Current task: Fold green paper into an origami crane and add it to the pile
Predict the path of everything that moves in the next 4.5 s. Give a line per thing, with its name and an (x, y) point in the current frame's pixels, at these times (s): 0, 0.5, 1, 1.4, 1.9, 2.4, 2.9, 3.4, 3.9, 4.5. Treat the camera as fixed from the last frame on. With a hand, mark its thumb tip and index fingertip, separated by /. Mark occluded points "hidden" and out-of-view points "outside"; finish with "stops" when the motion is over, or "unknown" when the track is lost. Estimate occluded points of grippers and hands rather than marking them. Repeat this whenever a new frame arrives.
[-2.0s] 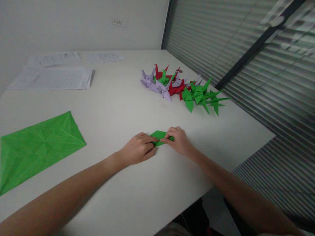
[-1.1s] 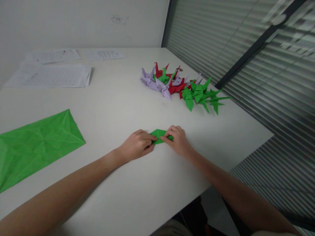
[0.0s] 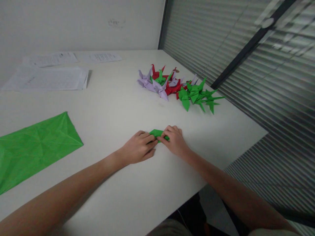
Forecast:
left hand: (156, 149)/(158, 144) (155, 150)/(157, 144) (155, 150)/(159, 143) (155, 150)/(158, 143) (155, 150)/(158, 144) (153, 150)/(157, 144) (155, 149)/(158, 143) (155, 146)/(154, 139) (153, 147)/(157, 144) (154, 147)/(152, 149)
right hand: (158, 136)/(162, 140) (161, 137)/(165, 139) (161, 138)/(165, 139) (163, 137)/(165, 139) (164, 146)/(163, 142) (161, 152)/(160, 142) (156, 160)/(159, 146) (164, 148)/(155, 144) (158, 151)/(154, 147) (157, 149)/(154, 147)

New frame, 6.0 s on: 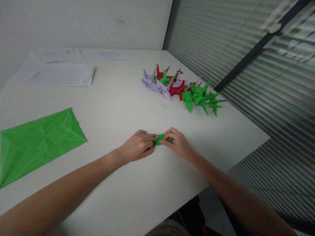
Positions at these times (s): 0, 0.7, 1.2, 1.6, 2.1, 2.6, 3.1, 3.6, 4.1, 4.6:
left hand: (155, 147)/(151, 150) (154, 147)/(151, 149) (156, 147)/(160, 144) (157, 150)/(157, 146) (156, 151)/(157, 147) (157, 154)/(159, 146) (158, 154)/(159, 146) (156, 153)/(159, 146) (154, 150)/(156, 147) (154, 148)/(155, 148)
right hand: (161, 140)/(164, 143) (162, 140)/(165, 143) (162, 140)/(165, 143) (162, 140)/(165, 143) (161, 141)/(164, 143) (161, 141)/(164, 141) (170, 138)/(173, 138) (159, 157)/(158, 144) (167, 149)/(167, 143) (169, 150)/(168, 143)

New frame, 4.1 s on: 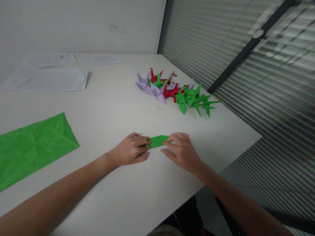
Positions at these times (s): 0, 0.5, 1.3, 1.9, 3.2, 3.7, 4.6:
green folded origami paper: (156, 142) (156, 141) (154, 141) (144, 128) (142, 131) stops
left hand: (148, 153)/(150, 150) (148, 151)/(149, 150) (148, 150)/(151, 149) (134, 129)/(131, 128) (143, 131)/(140, 137) (144, 130)/(133, 137) (143, 132)/(142, 139)
right hand: (161, 151)/(161, 145) (164, 152)/(162, 145) (157, 151)/(155, 144) (149, 132)/(149, 130) (142, 135)/(143, 132) (144, 134)/(143, 131) (144, 135)/(144, 132)

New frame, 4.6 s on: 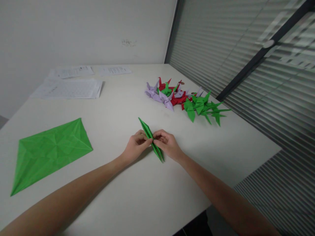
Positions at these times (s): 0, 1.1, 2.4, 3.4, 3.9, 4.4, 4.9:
green folded origami paper: (152, 140) (152, 139) (153, 139) (154, 140) (151, 145) (151, 146) (151, 148)
left hand: (153, 139)/(151, 145) (153, 141)/(151, 145) (154, 138)/(148, 137) (155, 138)/(155, 144) (151, 134)/(150, 139) (150, 135)/(149, 142) (151, 130)/(151, 135)
right hand: (154, 141)/(153, 139) (151, 142)/(154, 140) (152, 137)/(156, 136) (153, 137)/(156, 136) (150, 141)/(152, 139) (150, 142)/(148, 150) (149, 146)/(146, 154)

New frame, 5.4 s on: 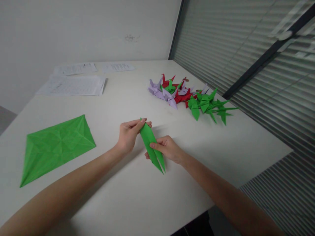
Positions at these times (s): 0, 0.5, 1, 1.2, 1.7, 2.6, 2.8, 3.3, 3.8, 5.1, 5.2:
green folded origami paper: (152, 146) (152, 144) (149, 138) (150, 137) (125, 114) (140, 125) (141, 125) (139, 128) (134, 131) stops
left hand: (147, 120)/(147, 121) (159, 132)/(161, 136) (154, 126)/(155, 128) (157, 133)/(159, 136) (130, 106)/(133, 107) (148, 124)/(145, 122) (149, 124)/(146, 122) (156, 131)/(154, 127) (156, 132)/(156, 132) stops
right hand: (149, 145)/(147, 150) (149, 145)/(147, 149) (149, 146)/(146, 151) (150, 145)/(149, 149) (149, 147)/(147, 149) (167, 128)/(167, 128) (168, 128)/(168, 129) (167, 128)/(166, 128) (162, 132)/(161, 131) (158, 132)/(159, 135) (159, 132)/(160, 135)

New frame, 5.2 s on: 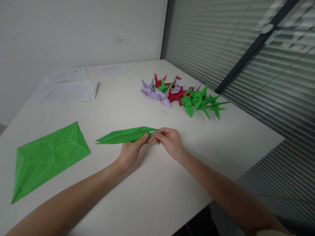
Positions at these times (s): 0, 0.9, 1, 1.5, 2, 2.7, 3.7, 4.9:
green folded origami paper: (128, 135) (130, 132) (134, 134) (146, 138) (148, 144) (154, 143) stops
left hand: (150, 134)/(148, 133) (143, 128)/(143, 126) (147, 130)/(147, 129) (148, 132)/(150, 133) (148, 143)/(152, 140) (152, 154)/(153, 147) (152, 149)/(154, 146) (149, 145)/(152, 145)
right hand: (153, 132)/(155, 136) (153, 132)/(151, 131) (152, 133)/(152, 132) (149, 140)/(154, 142) (164, 130)/(155, 130) (160, 150)/(155, 145) (160, 154)/(152, 145) (156, 133)/(157, 136)

